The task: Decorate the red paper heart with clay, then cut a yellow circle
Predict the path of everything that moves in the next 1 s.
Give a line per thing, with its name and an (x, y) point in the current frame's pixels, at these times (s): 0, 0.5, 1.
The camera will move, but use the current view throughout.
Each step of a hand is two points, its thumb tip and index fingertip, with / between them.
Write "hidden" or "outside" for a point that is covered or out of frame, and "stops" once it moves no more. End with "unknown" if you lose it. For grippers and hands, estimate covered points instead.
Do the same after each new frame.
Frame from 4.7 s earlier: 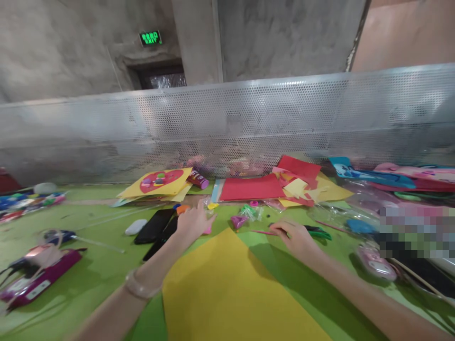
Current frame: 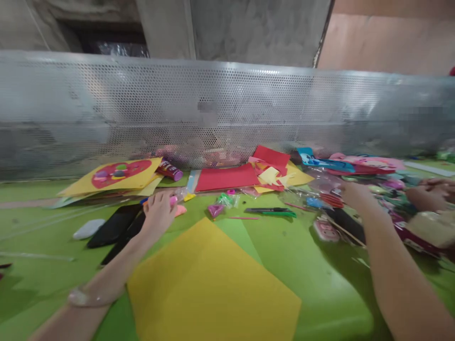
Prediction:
yellow paper sheet: (212, 289) (213, 323) outside
red-handled scissors: (329, 199) (352, 224) (426, 308)
left hand: (174, 202)/(173, 194) (188, 255)/(176, 242) (180, 250)/(166, 230)

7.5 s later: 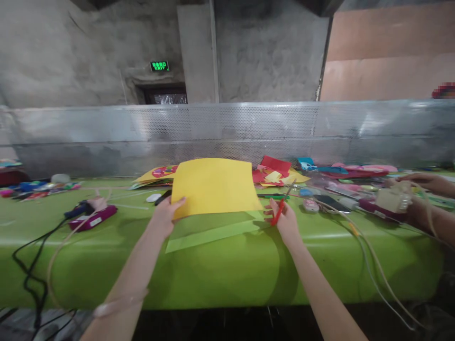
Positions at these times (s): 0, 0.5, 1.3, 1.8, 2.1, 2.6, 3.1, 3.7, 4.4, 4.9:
yellow paper sheet: (215, 188) (234, 188) (208, 175) (226, 192) (212, 184) (218, 188) (219, 190) (219, 196) (222, 172) (223, 174)
red-handled scissors: (281, 207) (286, 208) (248, 211) (278, 215) (263, 230) (262, 230) (262, 228) (263, 236) (253, 200) (256, 203)
left hand: (187, 199)/(186, 195) (203, 197)/(201, 193) (185, 200)/(183, 199) (197, 220)/(196, 213) (197, 212)/(193, 203) (200, 217)/(198, 211) (200, 221)/(198, 216) (201, 226)/(202, 235) (203, 188)/(202, 191) (204, 191)/(202, 191)
right hand: (269, 200)/(270, 204) (272, 203)/(276, 204) (240, 203)/(239, 212) (267, 201)/(262, 206) (250, 220)/(252, 231) (251, 224)/(255, 232) (251, 223)/(255, 232) (252, 225)/(256, 237) (246, 197)/(247, 203) (249, 200)/(250, 208)

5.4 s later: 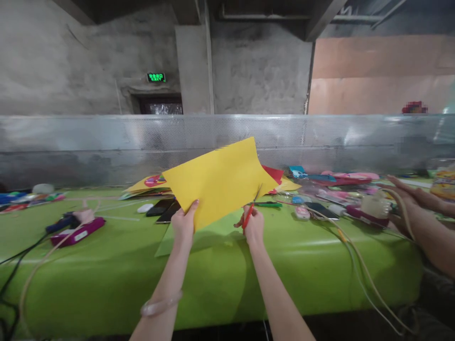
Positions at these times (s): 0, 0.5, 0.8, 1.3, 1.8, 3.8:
yellow paper sheet: (217, 184) (219, 186) (219, 186) (215, 189) (213, 187) (207, 194)
red-handled scissors: (250, 211) (257, 211) (259, 211) (256, 214) hidden (253, 213)
left hand: (197, 202)/(195, 202) (199, 201)/(196, 202) (199, 202)/(196, 203) (195, 202)/(192, 202) (192, 202)/(190, 201) (180, 205)/(180, 204)

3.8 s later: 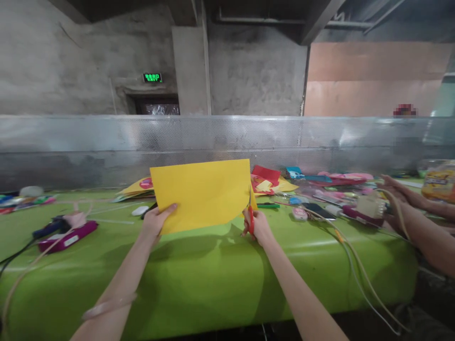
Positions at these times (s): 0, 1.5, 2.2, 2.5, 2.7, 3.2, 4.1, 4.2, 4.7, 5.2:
yellow paper sheet: (204, 195) hidden (212, 205) (214, 207) (215, 207) (216, 209) (217, 216) (217, 216) (213, 218) (209, 223)
red-handled scissors: (251, 214) (261, 210) (266, 214) (268, 214) (268, 214) (270, 213) (275, 216) stops
right hand: (243, 211)/(247, 220) (253, 211)/(258, 217) (259, 214)/(264, 220) (261, 216)/(265, 221) (261, 215)/(265, 221) (262, 216)/(266, 221) (268, 218)/(273, 223) (267, 217)/(271, 223) (265, 218)/(272, 224) (265, 221)/(274, 226)

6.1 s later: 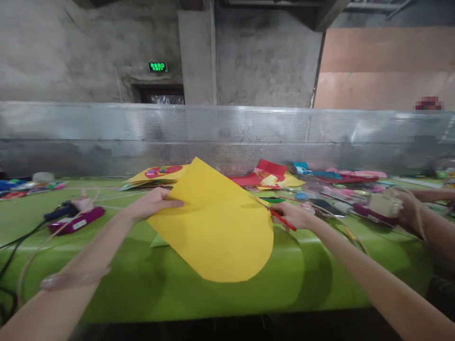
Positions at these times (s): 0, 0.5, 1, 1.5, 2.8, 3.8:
yellow paper sheet: (215, 224) (217, 235) (215, 234) (212, 231) stops
red-handled scissors: (277, 215) (279, 217) (292, 225) (292, 225) (283, 229) (286, 232)
right hand: (272, 218)/(276, 222) (271, 221)/(283, 222) (279, 229)/(288, 232) (280, 232)/(291, 238) (275, 234)/(270, 235) (273, 234)/(268, 236)

